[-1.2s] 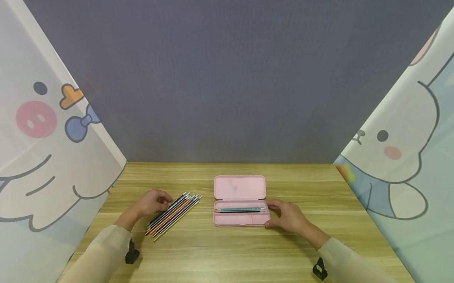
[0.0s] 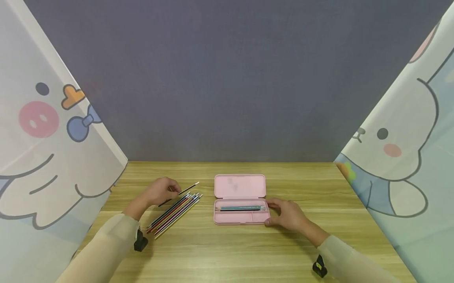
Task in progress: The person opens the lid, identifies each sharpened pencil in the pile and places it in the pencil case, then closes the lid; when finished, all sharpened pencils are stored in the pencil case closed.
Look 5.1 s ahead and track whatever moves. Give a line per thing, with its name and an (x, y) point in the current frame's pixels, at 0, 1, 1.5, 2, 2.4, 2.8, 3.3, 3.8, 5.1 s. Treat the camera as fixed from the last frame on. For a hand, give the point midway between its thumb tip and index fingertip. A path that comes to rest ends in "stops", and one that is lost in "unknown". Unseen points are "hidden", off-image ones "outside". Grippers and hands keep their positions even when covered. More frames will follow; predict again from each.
dark green pencil: (179, 194) (240, 204) stops
left hand: (176, 197) (243, 207) (242, 209) (241, 208) (234, 198) (205, 189) (173, 199) (167, 207) (166, 212)

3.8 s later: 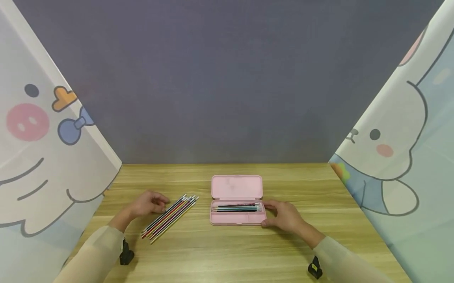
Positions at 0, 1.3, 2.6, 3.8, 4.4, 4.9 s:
dark blue pencil: (164, 214) (165, 214) (226, 197) (237, 210) stops
left hand: (163, 211) (162, 215) (223, 201) (237, 214) (215, 207) (175, 207)

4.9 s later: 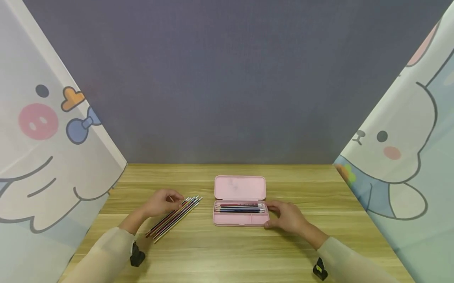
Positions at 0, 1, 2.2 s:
black pencil: (167, 216) (167, 216) (174, 202)
left hand: (179, 206) (165, 217) (169, 208)

